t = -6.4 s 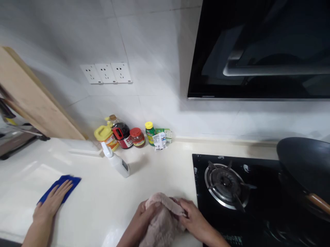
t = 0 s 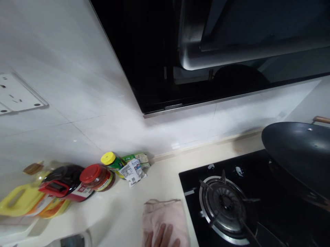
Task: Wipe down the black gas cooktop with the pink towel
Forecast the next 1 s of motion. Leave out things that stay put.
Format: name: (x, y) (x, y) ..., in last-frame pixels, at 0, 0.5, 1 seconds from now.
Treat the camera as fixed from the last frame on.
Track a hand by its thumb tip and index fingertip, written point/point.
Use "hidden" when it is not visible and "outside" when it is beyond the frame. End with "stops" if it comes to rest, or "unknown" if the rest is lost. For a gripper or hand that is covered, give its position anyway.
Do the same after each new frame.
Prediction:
pink towel: (164, 221) (168, 183) (183, 240)
left hand: outside/(177, 236) (170, 171)/(168, 164) outside/(193, 228)

